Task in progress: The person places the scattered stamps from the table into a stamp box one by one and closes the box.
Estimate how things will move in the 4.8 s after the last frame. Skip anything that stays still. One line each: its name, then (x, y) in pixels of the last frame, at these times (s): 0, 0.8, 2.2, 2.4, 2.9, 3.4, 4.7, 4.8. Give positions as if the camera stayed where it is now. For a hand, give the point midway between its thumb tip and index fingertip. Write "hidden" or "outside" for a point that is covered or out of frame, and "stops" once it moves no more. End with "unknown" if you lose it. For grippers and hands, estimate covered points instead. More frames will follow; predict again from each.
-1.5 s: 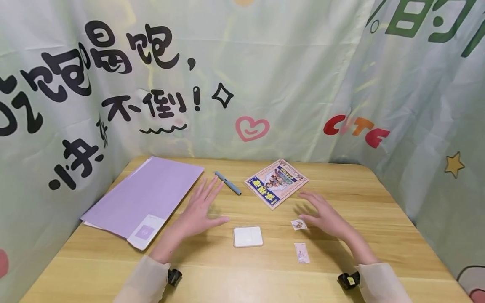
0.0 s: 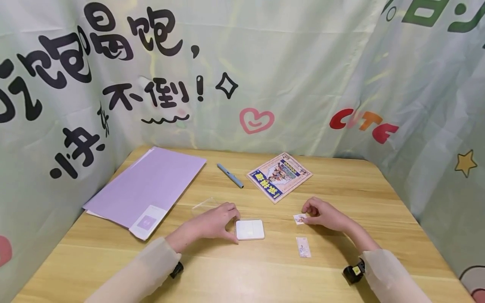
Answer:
white stamp with orange picture: (300, 219) (301, 219) (293, 216) (288, 217) (273, 219) (259, 222) (244, 226) (244, 226)
right hand: (308, 217) (308, 218) (303, 215) (297, 215) (282, 217) (267, 219) (252, 224) (252, 224)

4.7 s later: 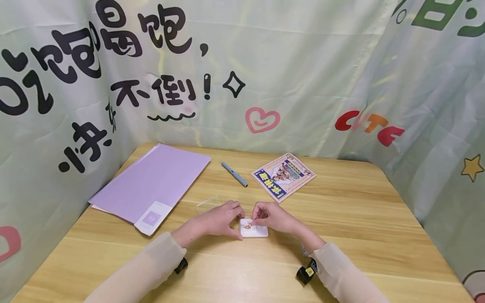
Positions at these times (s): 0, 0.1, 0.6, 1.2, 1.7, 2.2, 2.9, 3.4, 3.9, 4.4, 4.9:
pale purple stamp: (307, 247) (307, 247) (307, 247) (307, 247) (307, 247) (307, 247) (307, 247) (306, 247) (306, 247) (302, 244) (289, 235)
right hand: (256, 223) (256, 223) (258, 224) (258, 223) (266, 217) (285, 225) (311, 238) (312, 242) (311, 242) (310, 238) (298, 230)

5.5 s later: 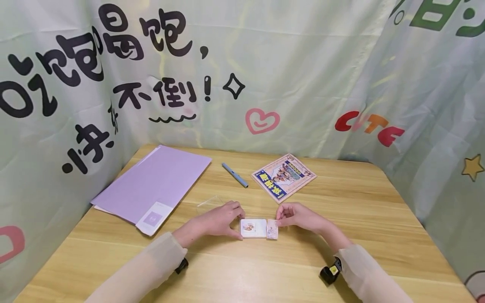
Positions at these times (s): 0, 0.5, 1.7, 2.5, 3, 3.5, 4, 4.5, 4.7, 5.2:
pale purple stamp: (272, 229) (264, 226) stops
left hand: (248, 230) (248, 231) (248, 231) (248, 231) (248, 231) (248, 231) (231, 206) (210, 210) (210, 215) (213, 216)
right hand: (281, 223) (273, 220) (269, 221) (268, 223) (269, 224) (269, 222) (258, 210) (241, 203) (235, 204) (227, 210)

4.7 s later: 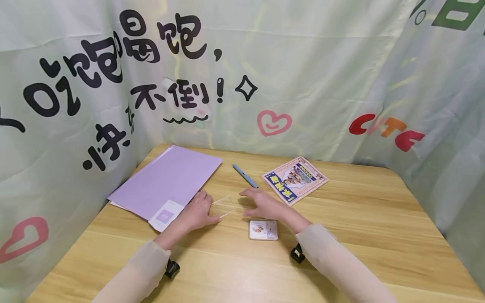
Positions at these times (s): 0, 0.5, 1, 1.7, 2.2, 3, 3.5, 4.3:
clear plastic box lid: (225, 208) (227, 211) (226, 211) (247, 216) (262, 227) stops
left hand: (219, 215) (223, 216) (224, 214) (244, 219) (259, 229) (261, 232) stops
right hand: (245, 205) (236, 211) (237, 212) (260, 217) (275, 229) (276, 233) stops

